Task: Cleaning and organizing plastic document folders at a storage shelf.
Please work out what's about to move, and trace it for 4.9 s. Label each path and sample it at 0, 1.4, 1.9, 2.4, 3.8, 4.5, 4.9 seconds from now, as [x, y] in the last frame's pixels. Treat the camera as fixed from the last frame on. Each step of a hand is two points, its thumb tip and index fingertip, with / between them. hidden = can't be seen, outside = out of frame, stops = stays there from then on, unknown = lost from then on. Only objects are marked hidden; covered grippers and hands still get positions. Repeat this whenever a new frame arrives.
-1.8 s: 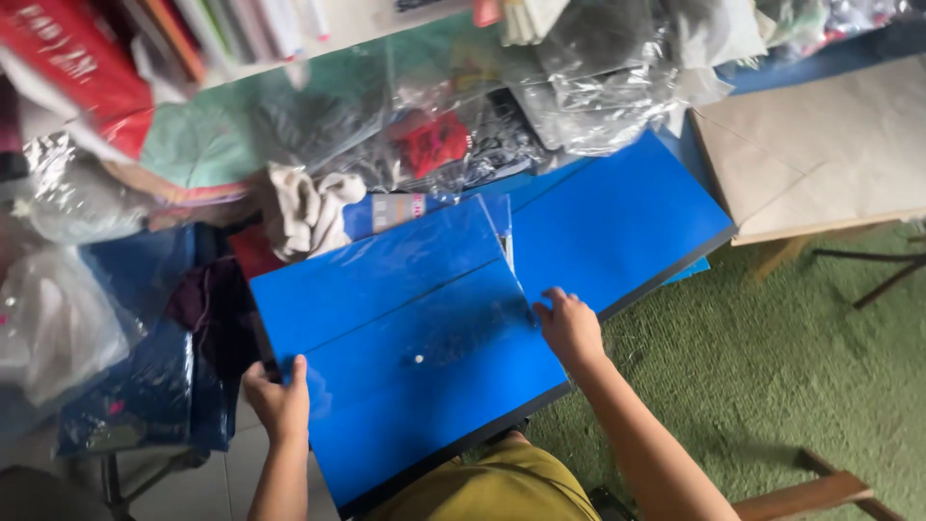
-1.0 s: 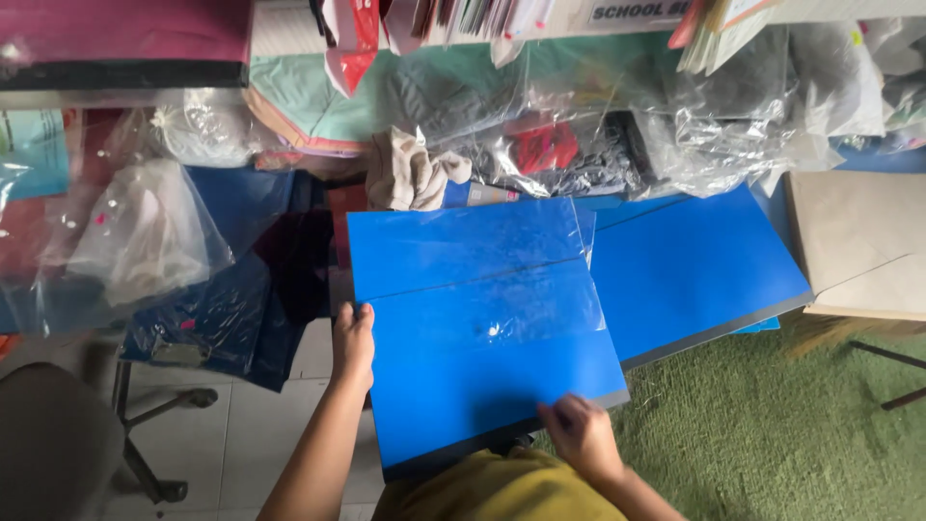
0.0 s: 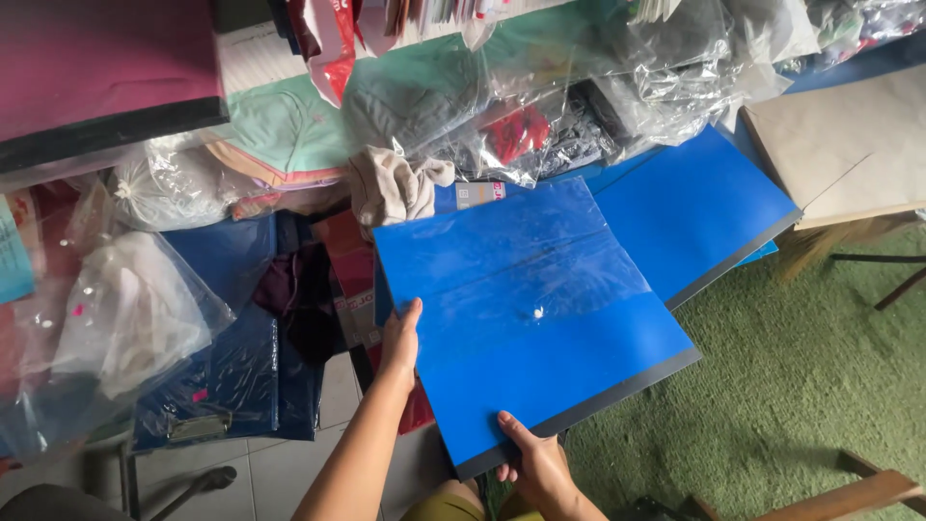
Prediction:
blue folder in clear plastic snap envelope: [528, 318] [518, 315] [485, 326] [475, 308] [476, 263] [455, 240] [471, 292]
left hand: [418, 298]/[412, 294] [435, 319]/[408, 300] [404, 337]/[389, 316] [412, 356]/[389, 342] [357, 323]/[337, 307] [384, 319]/[368, 306] [359, 341]/[353, 329]
right hand: [507, 412]/[506, 415] [537, 391]/[529, 388] [596, 298]/[640, 262] [549, 285]/[593, 274] [614, 235]/[624, 205] [582, 242]/[581, 231] [644, 249]/[619, 229]

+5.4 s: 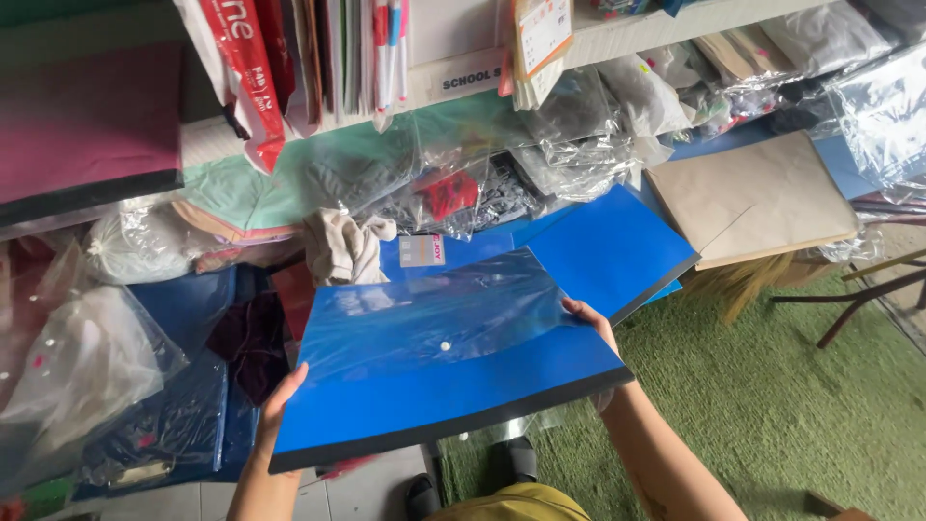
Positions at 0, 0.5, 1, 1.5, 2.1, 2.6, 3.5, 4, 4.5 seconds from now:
blue folder in clear plastic snap envelope: [446, 355] [447, 322] [447, 329] [447, 358] [469, 304] [539, 294] [503, 309] [474, 376] [483, 409]
left hand: [301, 369]/[329, 365] [305, 327]/[342, 311] [314, 364]/[340, 362] [368, 397]/[363, 384] [392, 359]/[432, 338] [524, 328]/[458, 241] [397, 243]/[368, 211] [326, 308]/[390, 319] [329, 378]/[346, 377]
right hand: [573, 304]/[566, 302] [579, 282]/[566, 282] [581, 295]/[565, 292] [546, 358]/[563, 334] [501, 403]/[483, 341] [528, 258]/[528, 248] [444, 237]/[469, 257] [472, 411]/[430, 365] [482, 465]/[440, 464]

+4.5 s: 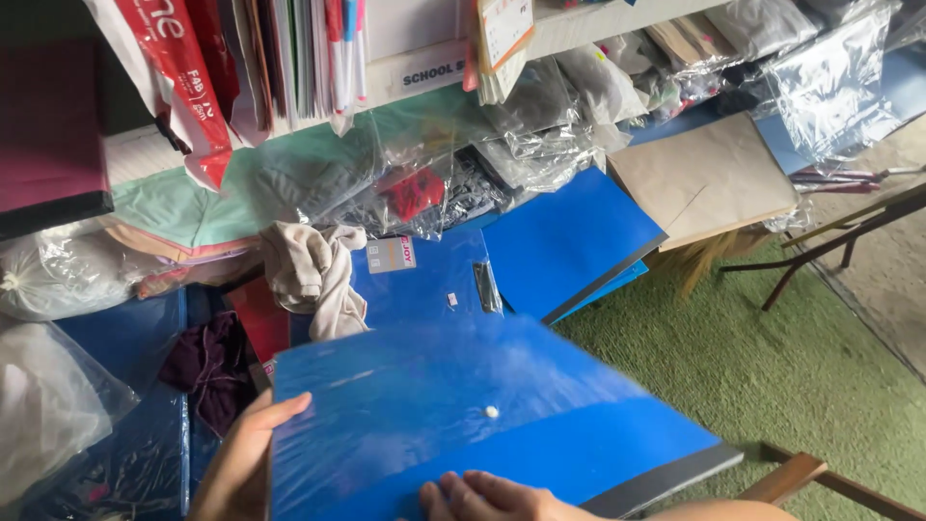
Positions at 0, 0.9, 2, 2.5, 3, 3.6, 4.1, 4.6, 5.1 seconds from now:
blue folder in clear plastic snap envelope: [477, 420] [405, 347] [413, 358] [426, 364] [431, 341] [435, 328] [467, 321] [449, 309] [446, 312]
left hand: [312, 398]/[330, 395] [451, 338]/[441, 299] [439, 331]/[428, 296] [366, 286]/[342, 278] [344, 255]/[341, 258] [317, 325]/[323, 222] [245, 299]/[276, 282] [294, 304]/[312, 301] [246, 315]/[271, 291]
right hand: [482, 480]/[439, 483] [487, 395]/[518, 368] [503, 378]/[513, 374] [494, 374]/[493, 363] [485, 395]/[487, 383] [543, 413]/[547, 400] [458, 328]/[430, 329] [436, 309]/[422, 308] [433, 307]/[423, 305]

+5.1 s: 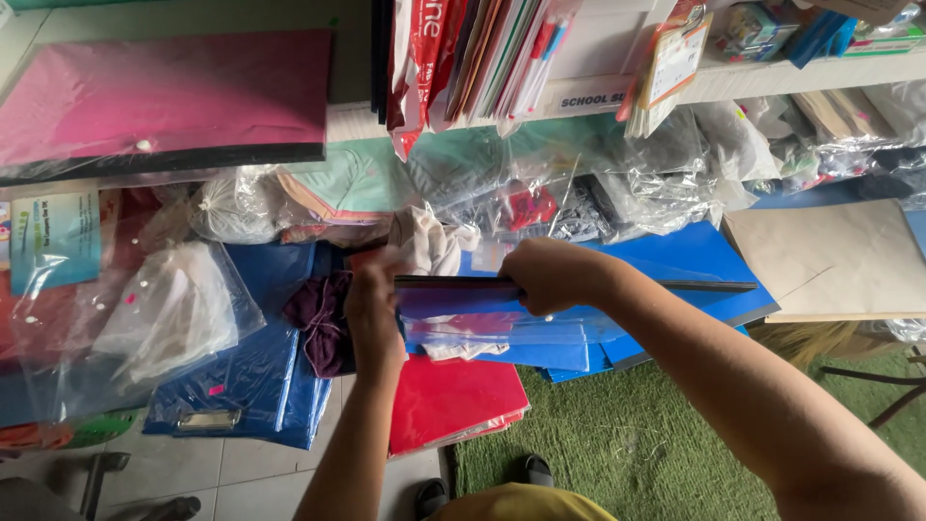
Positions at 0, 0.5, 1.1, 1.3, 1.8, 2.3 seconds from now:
blue folder in clear plastic snap envelope: [543, 307] [547, 305] [550, 309] [549, 317] [554, 329] [549, 338]
left hand: [371, 272]/[392, 256] [440, 322]/[437, 320] [434, 322]/[440, 326] [434, 323]/[440, 328] [440, 330]/[442, 335] [443, 335]/[440, 335]
right hand: [532, 300]/[522, 297] [533, 300]/[520, 300] [534, 308]/[515, 306] [532, 317]/[508, 311] [531, 319]/[500, 307] [525, 330]/[493, 321]

